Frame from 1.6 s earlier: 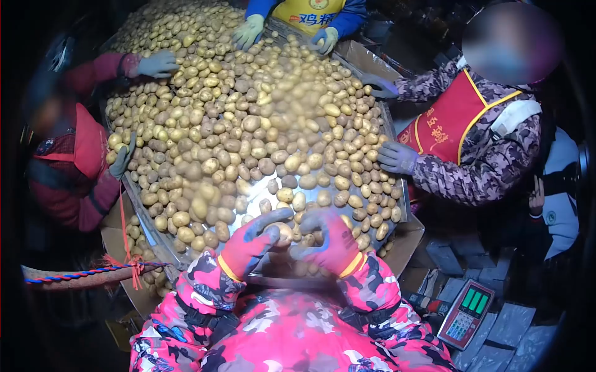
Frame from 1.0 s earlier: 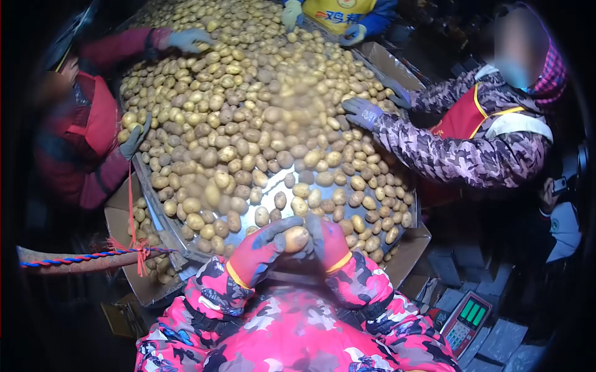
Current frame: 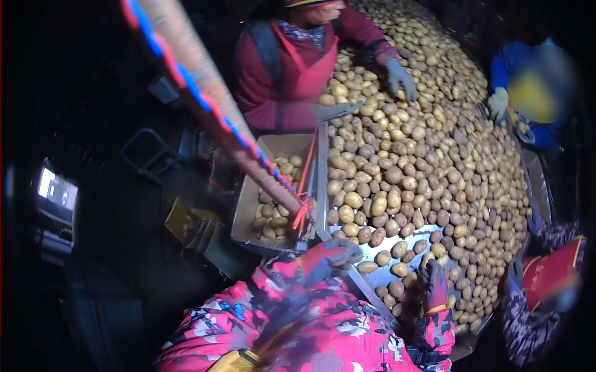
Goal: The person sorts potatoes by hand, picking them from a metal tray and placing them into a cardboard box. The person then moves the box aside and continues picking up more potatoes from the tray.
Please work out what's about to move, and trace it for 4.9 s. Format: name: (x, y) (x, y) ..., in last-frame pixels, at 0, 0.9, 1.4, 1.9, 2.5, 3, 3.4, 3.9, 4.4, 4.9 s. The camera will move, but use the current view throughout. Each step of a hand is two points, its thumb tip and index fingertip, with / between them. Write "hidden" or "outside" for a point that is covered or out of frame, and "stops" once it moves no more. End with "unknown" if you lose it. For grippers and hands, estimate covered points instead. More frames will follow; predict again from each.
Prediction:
bunch of yellow potatoes: hidden hidden hidden hidden hidden hidden hidden (491, 285) (473, 266) (458, 305)
left hand: (347, 251)/(353, 250) (147, 234)/(158, 227) (302, 253)/(313, 249) (392, 325)/(413, 322) (362, 256)/(372, 240) (375, 258)/(381, 245) (376, 261)/(383, 247) (370, 258)/(380, 244) stops
right hand: (427, 268)/(424, 263) (417, 265)/(411, 262) (450, 291)/(445, 284) outside (422, 338)/(443, 332) (453, 314)/(471, 310) (419, 318)/(437, 305) (413, 316)/(433, 300) (482, 249)/(496, 238) (413, 310)/(426, 292)

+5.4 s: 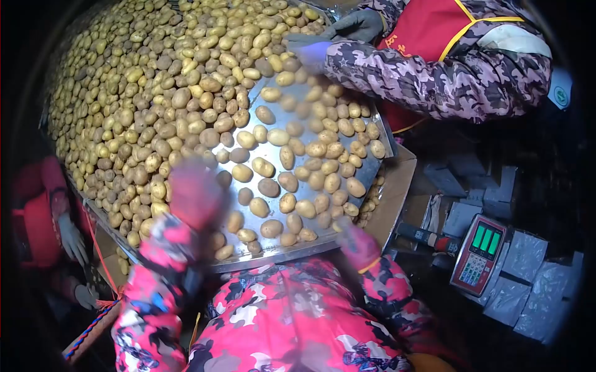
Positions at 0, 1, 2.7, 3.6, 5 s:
left hand: (219, 186)/(213, 170) (215, 242)/(204, 217) (166, 292)/(169, 284) (190, 239)/(176, 220) (180, 165)/(169, 143)
right hand: (338, 242)/(338, 220) (286, 132)/(282, 116) (284, 216)/(274, 192) (356, 215)/(373, 194) (321, 220)/(326, 190)

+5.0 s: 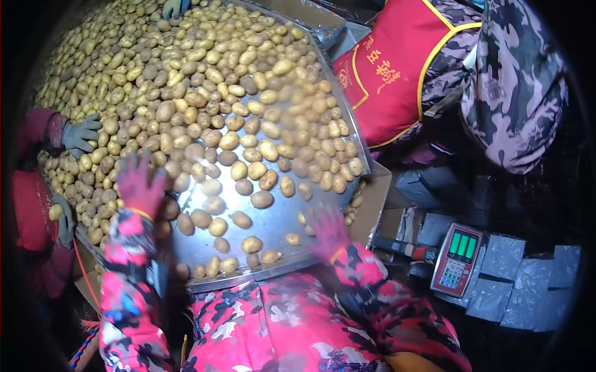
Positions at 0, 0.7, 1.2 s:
left hand: (166, 181)/(154, 158) (211, 270)/(209, 245) (254, 256)/(248, 220)
right hand: (305, 237)/(309, 207) (312, 198)/(321, 175) (289, 238)/(285, 210)

